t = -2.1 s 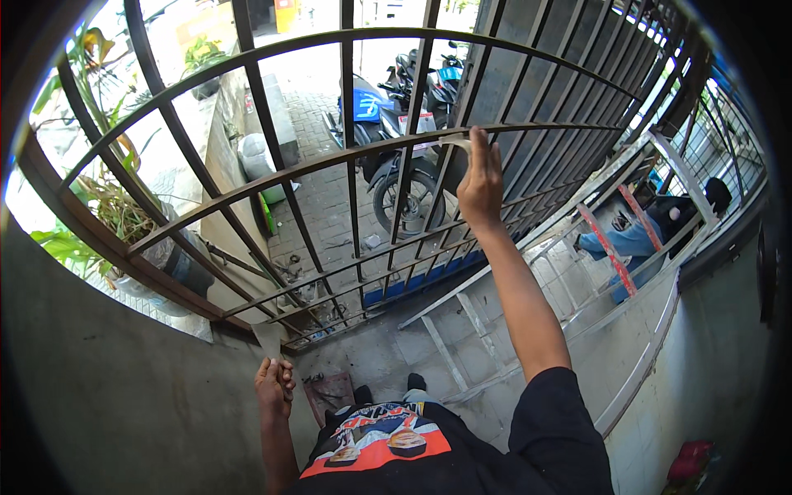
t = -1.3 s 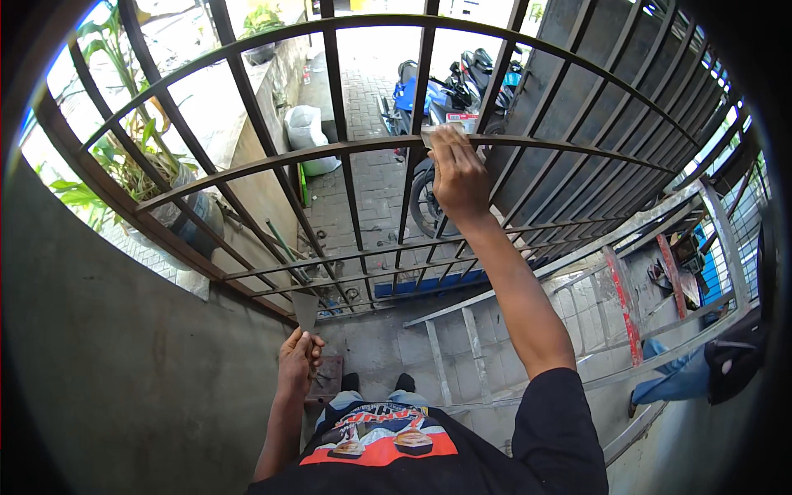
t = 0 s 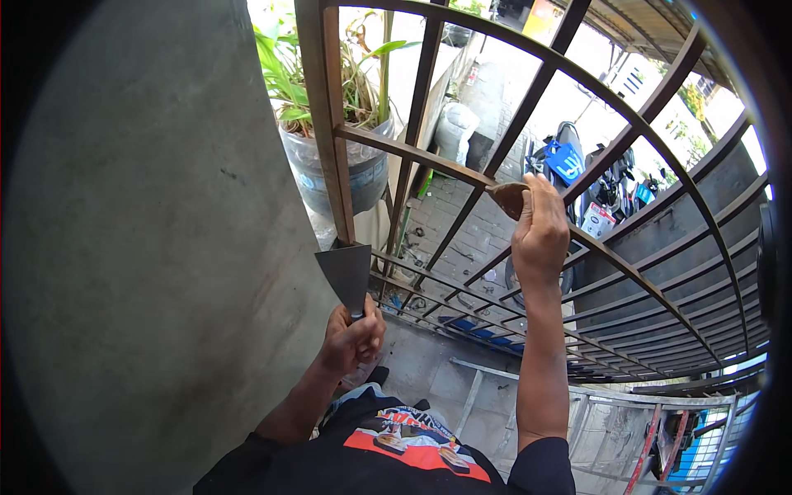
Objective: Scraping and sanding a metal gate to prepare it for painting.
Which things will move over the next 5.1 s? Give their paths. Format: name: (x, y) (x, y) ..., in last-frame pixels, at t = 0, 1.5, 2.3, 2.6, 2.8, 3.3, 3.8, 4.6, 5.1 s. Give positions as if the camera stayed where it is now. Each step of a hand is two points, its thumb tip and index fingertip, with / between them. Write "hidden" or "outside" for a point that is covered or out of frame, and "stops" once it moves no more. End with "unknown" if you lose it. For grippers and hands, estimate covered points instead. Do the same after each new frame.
metal putty knife: (351, 291) (464, 478) (352, 341) (347, 332) (351, 326) (327, 321) (347, 315) (343, 319) (345, 322)
folded brown sandpaper: (510, 198) (503, 204) (519, 207) (452, 122) (472, 69) (442, 51) (435, 92) (428, 86) (426, 49)
left hand: (373, 317)/(371, 321) outside (379, 348)/(386, 341) (363, 344)/(370, 339) (364, 338)/(369, 332) (337, 331)/(344, 328) (360, 326)/(367, 321) (358, 332)/(365, 325) (359, 336)/(366, 327)
right hand: (528, 195)/(531, 177) (515, 204)/(514, 182) (537, 204)/(536, 181) (494, 106)/(481, 100) (504, 66)/(480, 63) (418, 76)/(460, 40) (388, 108)/(452, 70) (383, 103)/(453, 64) (401, 77)/(414, 52)

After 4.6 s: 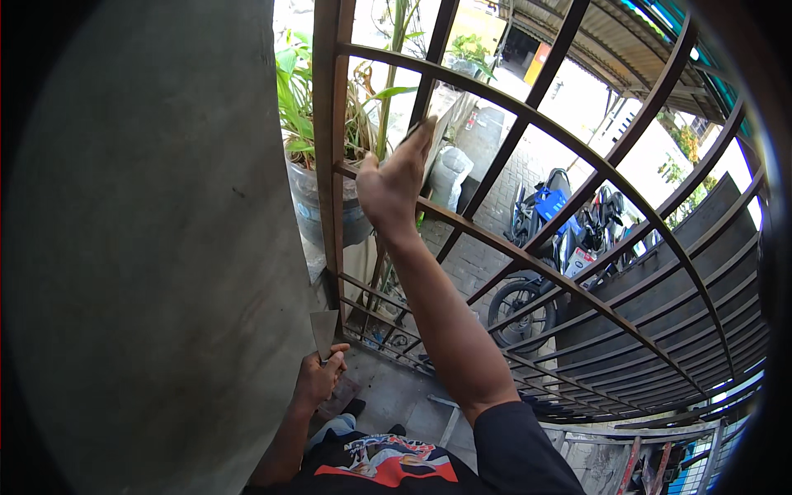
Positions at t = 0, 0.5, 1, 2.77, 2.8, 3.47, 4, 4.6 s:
metal putty knife: (324, 343) (327, 346) (326, 343) (324, 342) (325, 342) (343, 351) (334, 350) (337, 339)
folded brown sandpaper: (418, 132) (420, 99) (428, 86) (422, 89) (420, 106) (432, 105) (420, 161) (407, 165)
left hand: (338, 356)/(345, 351) (338, 360)/(346, 353) (339, 357)/(346, 349) (334, 358)/(340, 351) (336, 358)/(341, 351) (352, 366)/(358, 361) (342, 360)/(345, 354) (347, 357)/(352, 352)
right hand: (378, 146)/(442, 114) (395, 123)/(409, 100) (424, 97)/(418, 77) (432, 126)/(403, 110) (431, 133)/(405, 116) (440, 144)/(413, 107) (425, 187)/(405, 150) (404, 207)/(396, 169)

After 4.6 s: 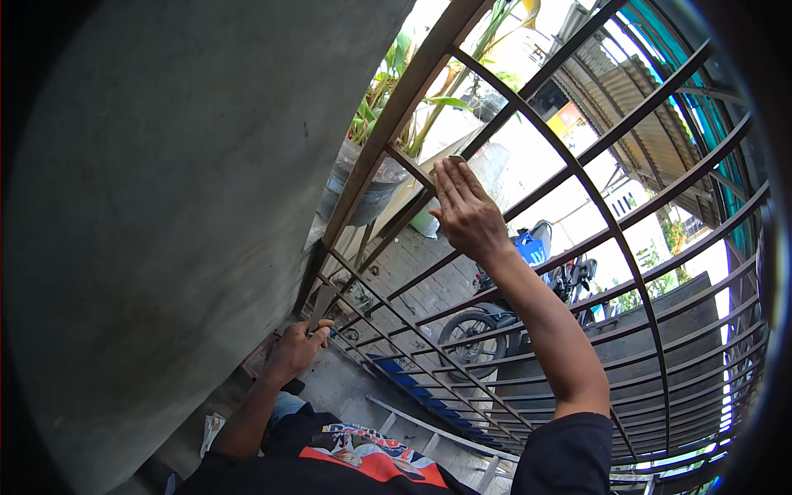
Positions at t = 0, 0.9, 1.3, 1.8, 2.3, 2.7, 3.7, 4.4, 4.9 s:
metal putty knife: (318, 313) (292, 316) (286, 315) (282, 318) (299, 318) (292, 316) (297, 311) hidden hidden
folded brown sandpaper: (450, 172) (450, 165) (452, 170) (535, 98) (553, 123) (475, 196) (490, 223) (401, 330) (370, 332)
left hand: (324, 333)/(328, 330) (299, 328)/(307, 325) (297, 328)/(307, 329) (299, 330)/(311, 332) (313, 329)/(324, 331) (308, 330)/(318, 327) (315, 327)/(326, 324) (387, 338)/(370, 311) (376, 336)/(378, 339)
right hand: (434, 207)/(439, 171) (415, 178)/(446, 199) (413, 191)/(448, 200) (515, 122)/(536, 99) (519, 147)/(541, 113) (483, 181)/(493, 147) (495, 258)/(508, 226) (419, 337)/(413, 326) (390, 359)/(377, 357)

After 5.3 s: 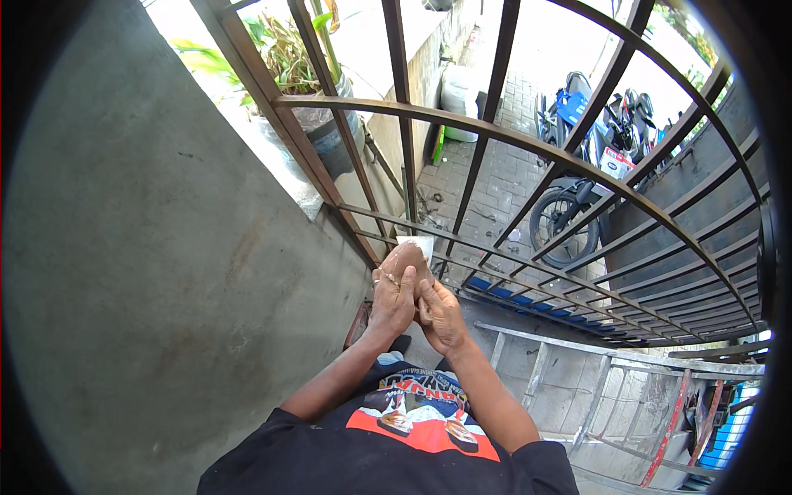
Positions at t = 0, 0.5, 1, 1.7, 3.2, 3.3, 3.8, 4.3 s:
metal putty knife: (418, 252) (490, 309) (508, 339) (505, 339) (514, 354) (511, 360) (516, 369) (513, 369)
folded brown sandpaper: (403, 265) (276, 93) (291, 10) (317, 6) outside outside (285, 17) (351, 14)
left hand: (408, 269)/(410, 254) (292, 96)/(294, 104) (315, 12)/(311, 15) (331, 32)/(316, 8) (322, 13)/(316, 4) (304, 19)/(297, 17) (263, 45)/(270, 23) (333, 35)/(332, 22)
right hand: (427, 282)/(413, 279) (486, 312)/(479, 312) (505, 341)/(498, 341) (502, 341)/(496, 341) (506, 360)/(503, 364) (503, 365)/(501, 370) (509, 373)/(507, 378) (505, 376)/(506, 380)

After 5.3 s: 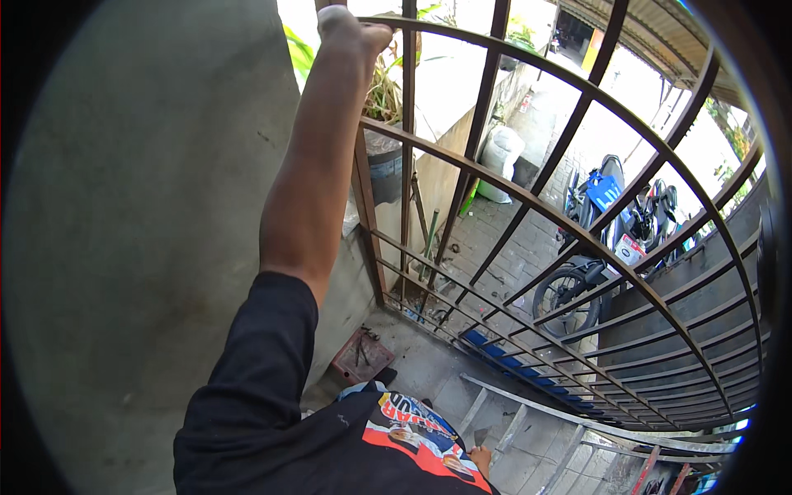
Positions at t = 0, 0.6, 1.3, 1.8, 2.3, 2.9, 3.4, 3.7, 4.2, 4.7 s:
folded brown sandpaper: hidden (381, 49) (380, 39) (374, 16) (373, 19) (377, 18) (386, 36) (387, 43) (383, 30) (386, 42)
left hand: (341, 19)/(363, 10) (361, 33)/(367, 28) (342, 18)/(358, 17) outside (332, 15)/(372, 12) (341, 15)/(367, 18) (355, 20)/(372, 17) (357, 30)/(368, 25) (371, 28)/(384, 18) (367, 34)/(375, 27)

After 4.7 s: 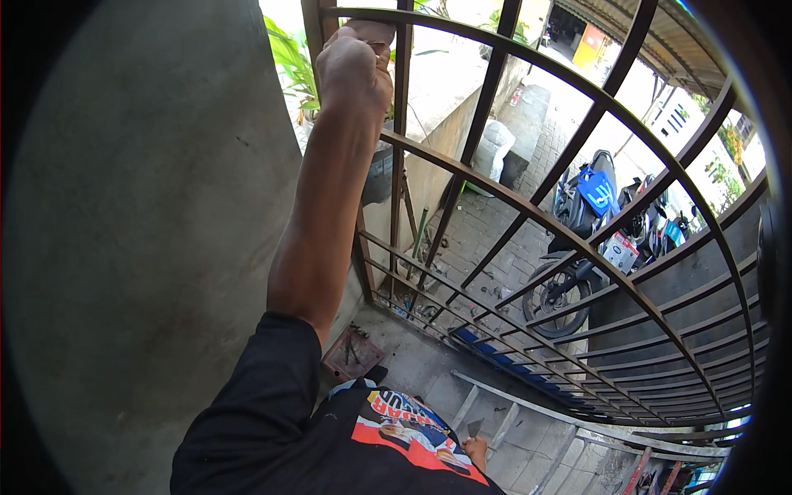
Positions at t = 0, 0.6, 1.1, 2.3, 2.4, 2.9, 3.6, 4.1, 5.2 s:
metal putty knife: (474, 432) (478, 433) (481, 415) (475, 451) (475, 442) (480, 430) (466, 440) (483, 441) (472, 440)
folded brown sandpaper: (370, 32) (377, 27) (341, 27) (379, 34) (348, 22) (295, 39) (354, 32) (384, 30) (370, 23)
left hand: (349, 24)/(358, 16) (342, 16)/(351, 16) (333, 15)/(330, 14) (369, 30)/(371, 23) (322, 10)/(329, 3) (270, 27)/(280, 27) (321, 18)/(333, 8) (329, 16)/(339, 7) (320, 13)/(341, 13)
right hand: (468, 437)/(466, 439) (467, 440)/(468, 443) (470, 425)/(474, 426) (463, 452)/(466, 456) (462, 452)/(466, 453) (468, 438)/(470, 442) (456, 445)/(459, 452) (474, 442)/(474, 446) (460, 444)/(460, 446)

